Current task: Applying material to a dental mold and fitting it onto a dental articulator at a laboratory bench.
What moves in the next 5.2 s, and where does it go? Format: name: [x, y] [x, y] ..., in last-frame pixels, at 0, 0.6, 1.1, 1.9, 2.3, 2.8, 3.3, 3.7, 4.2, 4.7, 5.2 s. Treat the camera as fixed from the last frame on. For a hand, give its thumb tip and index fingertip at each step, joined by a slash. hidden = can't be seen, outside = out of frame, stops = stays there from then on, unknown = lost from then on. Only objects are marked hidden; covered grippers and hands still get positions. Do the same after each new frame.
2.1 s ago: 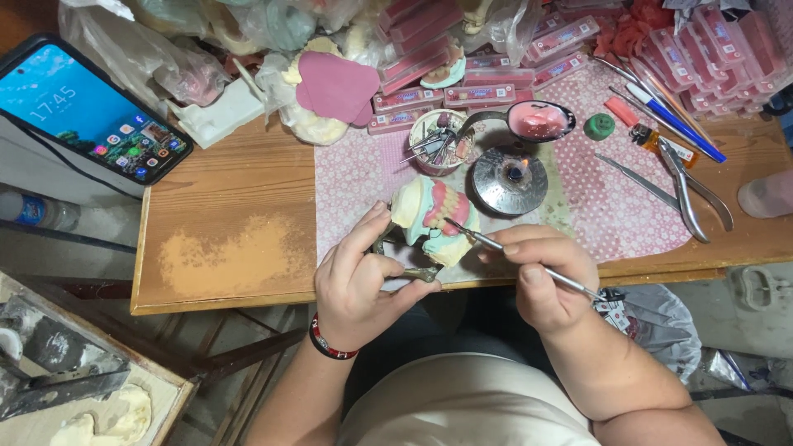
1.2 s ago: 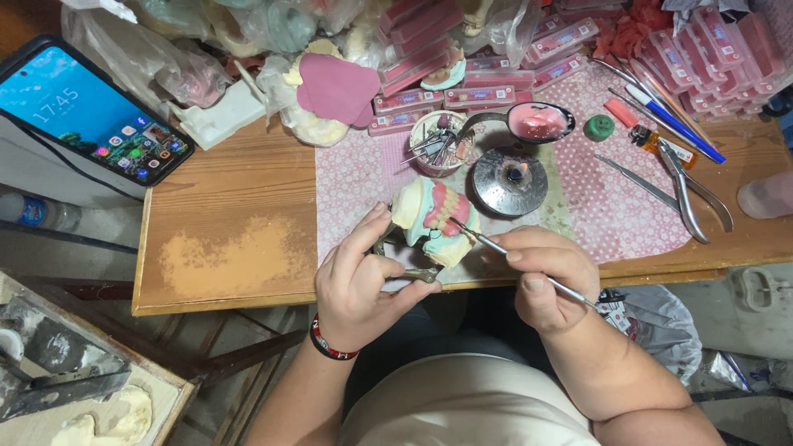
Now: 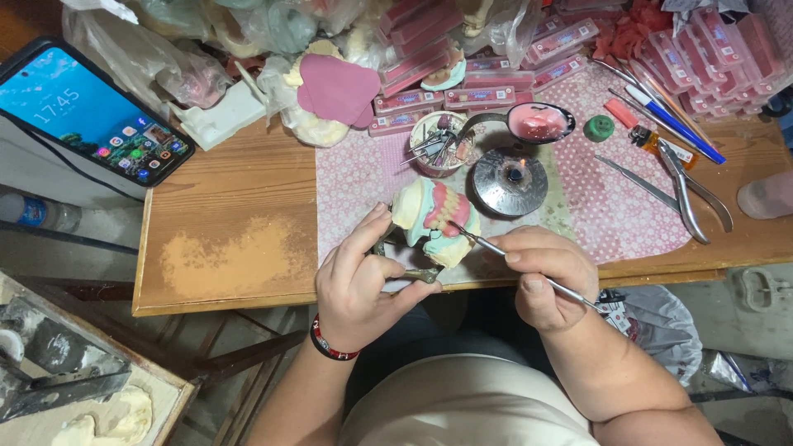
metal wax carving tool: [529, 268] [530, 258] [614, 156] [596, 173] [581, 184] [530, 219] [533, 221] [534, 254] [536, 250] [584, 190] [594, 187]
right hand: [530, 277]/[512, 263] [532, 265]/[515, 253] [627, 145]/[604, 146] [613, 161]/[587, 166] [602, 174]/[579, 180] [545, 211]/[525, 212] [549, 219]/[529, 216] [534, 259]/[516, 246] [538, 254]/[518, 242] [599, 180]/[573, 182] [608, 175]/[583, 178]

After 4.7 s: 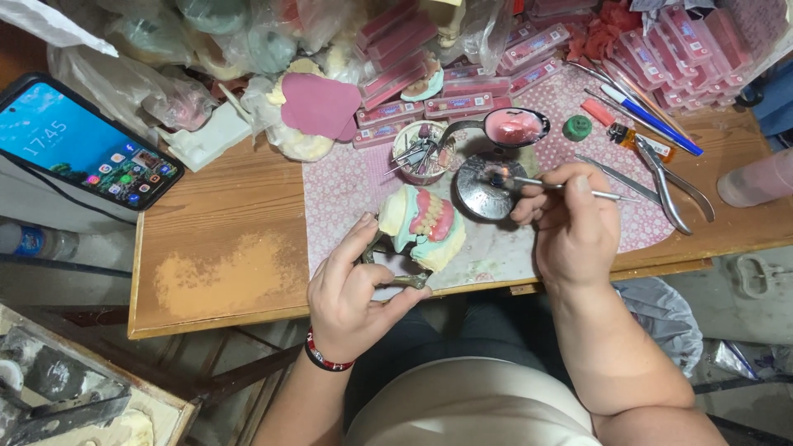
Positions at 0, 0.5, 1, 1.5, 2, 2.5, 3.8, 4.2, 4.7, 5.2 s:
metal wax carving tool: [563, 188] [573, 185] [574, 186] [574, 185] [543, 229] [518, 258] [522, 251] [592, 153] [590, 160] [584, 157]
right hand: [576, 178]/[553, 181] [585, 172]/[562, 177] [584, 173]/[562, 178] [585, 173]/[563, 178] [561, 235]/[533, 228] [519, 266]/[495, 252] [524, 258]/[500, 244] [610, 144]/[584, 142] [599, 147]/[571, 147] [603, 147]/[571, 146]

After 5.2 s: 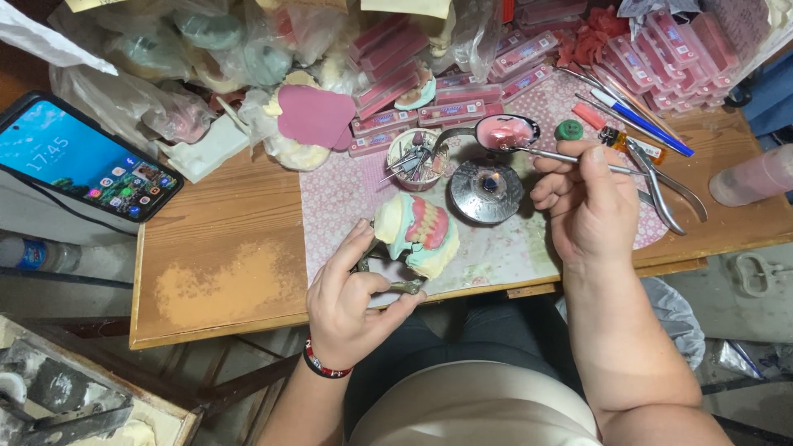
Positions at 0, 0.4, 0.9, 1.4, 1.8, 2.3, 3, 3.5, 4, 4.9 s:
metal wax carving tool: [575, 160] [561, 177] [534, 212] [508, 228] [503, 232] [505, 232] [506, 231] [500, 232] [506, 223] [507, 219]
right hand: [592, 150]/[562, 149] [581, 163]/[551, 168] [549, 200]/[523, 207] [522, 218]/[500, 223] [520, 224]/[495, 228] [517, 223]/[496, 229] [516, 224]/[498, 228] [514, 224]/[489, 226] [519, 213]/[495, 215] [523, 208]/[505, 213]

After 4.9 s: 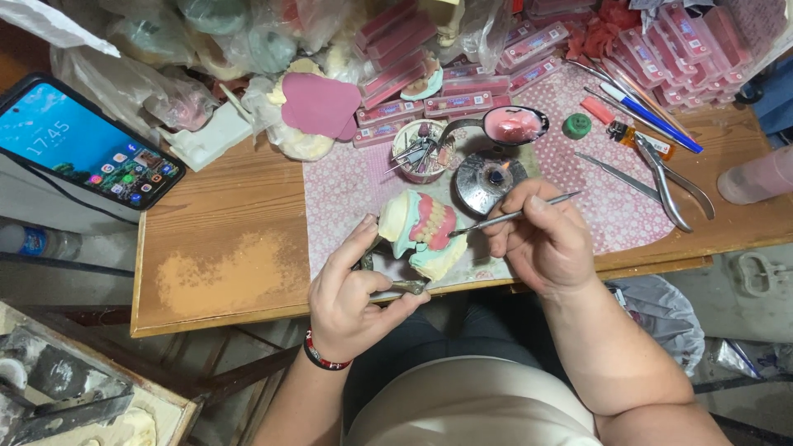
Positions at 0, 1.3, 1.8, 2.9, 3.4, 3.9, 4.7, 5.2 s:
metal wax carving tool: [513, 214] [520, 214] [509, 229] [576, 179] [577, 180] [579, 183] [554, 201] [518, 216]
right hand: [529, 203]/[510, 208] [530, 207]/[516, 210] [518, 222]/[501, 226] [583, 165]/[556, 169] [588, 166]/[560, 170] [588, 169]/[560, 171] [564, 198]/[544, 195] [532, 209]/[510, 208]

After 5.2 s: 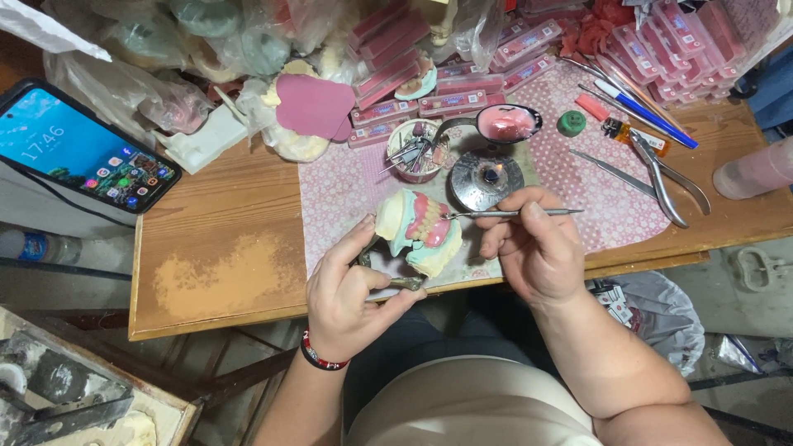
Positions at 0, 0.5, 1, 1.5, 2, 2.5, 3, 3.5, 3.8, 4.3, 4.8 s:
dental articulator with denture casts: [410, 240] [411, 240] [411, 240] [411, 240] [410, 240] [411, 240] [410, 241] [410, 241] [410, 242] [418, 258] [433, 260]
metal wax carving tool: [513, 213] [514, 215] [515, 220] [516, 213] [517, 218] [515, 212] [517, 210] [593, 156] [595, 162] [497, 236] [494, 239]
left hand: [423, 287]/[381, 283] [423, 287]/[381, 283] [421, 283]/[381, 286] [420, 284]/[380, 287] [419, 285]/[381, 286] [420, 284]/[380, 287] [421, 285]/[380, 286] [420, 286]/[380, 287] [421, 285]/[381, 288] [424, 301]/[386, 301] [426, 346]/[393, 307]
right hand: [527, 206]/[505, 206] [528, 213]/[508, 210] [530, 216]/[506, 212] [532, 209]/[509, 204] [534, 212]/[511, 210] [534, 207]/[511, 204] [535, 204]/[515, 203] [597, 150]/[584, 143] [596, 160]/[585, 150] [462, 308]/[486, 230] [448, 318]/[490, 239]

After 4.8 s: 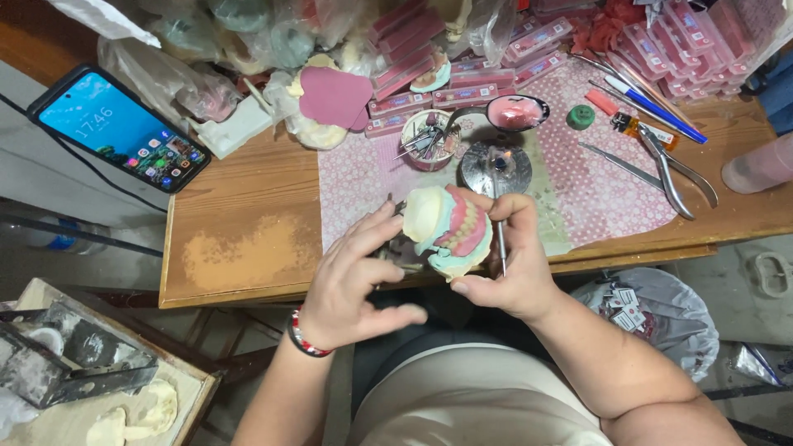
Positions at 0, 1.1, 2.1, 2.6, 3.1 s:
dental articulator with denture casts: [440, 234] [399, 239] [389, 249] [400, 224] [385, 220]
metal wax carving tool: [498, 216] [528, 216] [574, 200] [573, 188] [564, 184]
left hand: [430, 313]/[400, 274] [375, 220]/[353, 187] [401, 270]/[384, 199] [412, 240]/[385, 185] [395, 202]/[382, 176]
right hand: [452, 289]/[495, 217] [449, 311]/[518, 243] [564, 194]/[553, 163] [566, 176]/[542, 172] [558, 177]/[541, 173]

